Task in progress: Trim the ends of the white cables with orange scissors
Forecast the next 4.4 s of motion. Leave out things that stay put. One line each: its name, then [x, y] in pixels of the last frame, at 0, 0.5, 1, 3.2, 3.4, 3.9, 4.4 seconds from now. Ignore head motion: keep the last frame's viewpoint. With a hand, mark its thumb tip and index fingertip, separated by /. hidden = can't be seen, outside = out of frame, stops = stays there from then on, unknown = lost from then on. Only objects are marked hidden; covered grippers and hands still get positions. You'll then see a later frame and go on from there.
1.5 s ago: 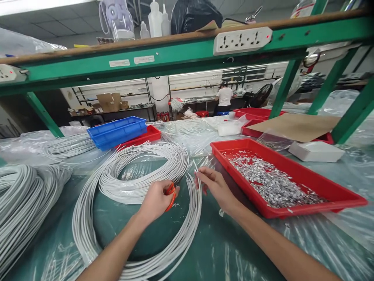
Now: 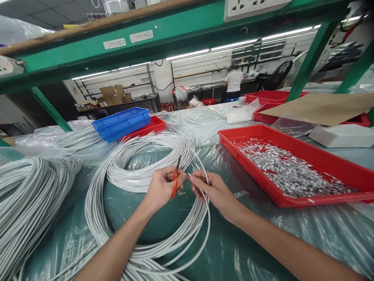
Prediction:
white cable: [208, 233] [207, 233] [207, 234] [210, 236] [208, 241] [212, 247] [209, 243]
left hand: [191, 176]/[185, 180] [189, 182]/[183, 189] [187, 181]/[186, 184] unknown
right hand: [189, 177]/[191, 186] [190, 178]/[190, 185] [188, 180]/[190, 187] [187, 182]/[189, 190] [187, 182]/[192, 192] [189, 187]/[197, 195] [204, 165]/[208, 157]

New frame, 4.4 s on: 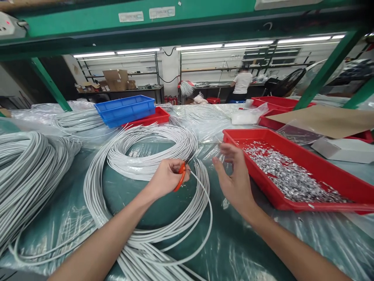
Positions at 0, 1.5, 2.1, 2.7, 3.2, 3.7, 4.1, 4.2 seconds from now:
orange-handled scissors: [183, 172] [187, 176] [187, 182] [186, 182] [184, 179] stops
white cable: [209, 233] [211, 231] [215, 229] [211, 229] [207, 222] [208, 225] stops
left hand: [186, 178]/[187, 176] [196, 184]/[179, 183] [198, 192]/[181, 192] [200, 191]/[185, 196] [199, 188]/[184, 195] [199, 185]/[183, 194] [199, 187]/[186, 194] [199, 187]/[187, 194]
right hand: [211, 159]/[215, 151] [206, 169]/[209, 178] [206, 176]/[210, 187] [202, 174]/[202, 184] [199, 172]/[202, 179] [201, 166]/[199, 178] [199, 169]/[200, 176] [199, 170]/[200, 176]

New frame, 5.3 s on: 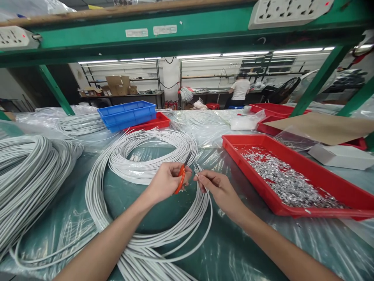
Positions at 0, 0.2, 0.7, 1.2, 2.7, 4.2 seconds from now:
orange-handled scissors: [182, 174] [185, 174] [184, 176] [186, 176] [186, 181] [184, 185]
left hand: [194, 177]/[193, 177] [195, 181]/[194, 178] [189, 182]/[190, 181] [193, 185]/[191, 185] [191, 185]/[176, 185] [196, 190]/[181, 198]
right hand: [197, 175]/[194, 182] [196, 175]/[196, 187] [194, 178]/[194, 181] [194, 179]/[194, 187] [202, 171]/[201, 181] [200, 177]/[205, 185]

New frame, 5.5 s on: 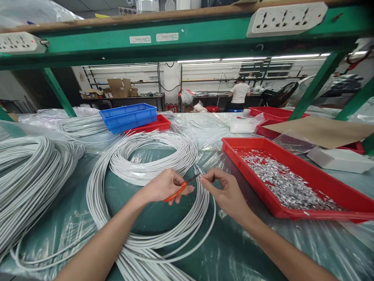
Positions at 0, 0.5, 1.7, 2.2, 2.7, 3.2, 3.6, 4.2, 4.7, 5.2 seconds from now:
orange-handled scissors: [183, 186] [180, 175] [185, 186] [189, 191] [189, 192] [191, 194] [190, 188] [190, 191] [188, 179] [189, 181]
white cable: [209, 231] [208, 234] [212, 237] [215, 239] [216, 239] [213, 236] [212, 231] [213, 233] [210, 227] [209, 218]
left hand: [197, 191]/[182, 199] [187, 179]/[188, 179] [194, 195]/[194, 199] [189, 200]/[185, 205] [194, 200]/[186, 206] [185, 199]/[187, 203] [192, 196]/[188, 201] [185, 197]/[188, 202] [191, 186]/[185, 189] [195, 187]/[177, 186]
right hand: [200, 177]/[206, 184] [199, 177]/[200, 188] [196, 190]/[202, 203] [194, 193]/[204, 207] [194, 193]/[205, 205] [197, 196]/[201, 203] [196, 187]/[200, 202] [198, 191]/[199, 200] [202, 173]/[201, 186] [206, 169]/[205, 180]

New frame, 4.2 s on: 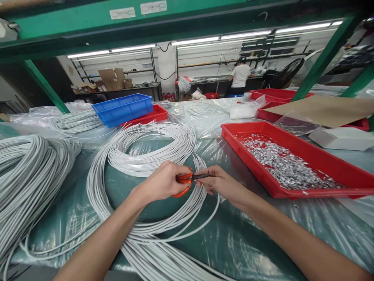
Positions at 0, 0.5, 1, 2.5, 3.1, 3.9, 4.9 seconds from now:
orange-handled scissors: [188, 179] [185, 167] [186, 170] [186, 172] [186, 175] [186, 175] [178, 164]
white cable: [212, 216] [207, 212] [206, 203] [206, 207] [207, 206] [207, 209] [210, 213]
left hand: [183, 185]/[186, 189] [188, 174]/[183, 177] [193, 175]/[175, 175] [198, 177]/[180, 185] [200, 180]/[183, 189] [202, 179]/[186, 190] [193, 166]/[186, 166]
right hand: [195, 178]/[197, 187] [198, 160]/[198, 173] [202, 156]/[202, 167] [201, 160]/[198, 169] [202, 164]/[205, 170] [202, 164]/[207, 171] [193, 170]/[188, 168]

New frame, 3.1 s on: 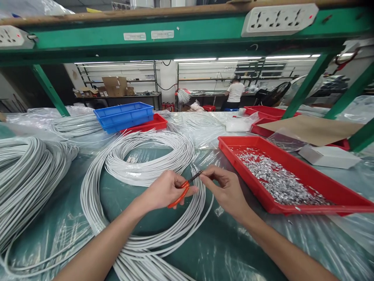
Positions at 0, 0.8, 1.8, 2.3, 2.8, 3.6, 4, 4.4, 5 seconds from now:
orange-handled scissors: [185, 186] [185, 185] [178, 174] [181, 176] [179, 172] [184, 182] stops
white cable: [205, 219] [205, 222] [208, 226] [206, 232] [206, 239] [205, 225] [207, 227] [207, 229] [204, 222]
left hand: [199, 191]/[181, 200] [201, 191]/[185, 201] [192, 177]/[185, 177] [201, 180]/[190, 184] [196, 175]/[189, 184] [193, 189]/[174, 188] [193, 189]/[174, 188] [194, 190]/[174, 189] [198, 190]/[174, 192]
right hand: [201, 175]/[204, 181] [201, 175]/[205, 183] [192, 180]/[187, 179] [194, 179]/[191, 185] [197, 179]/[193, 188] [201, 173]/[199, 182] [201, 174]/[198, 182] [199, 176]/[196, 185] [200, 176]/[203, 182]

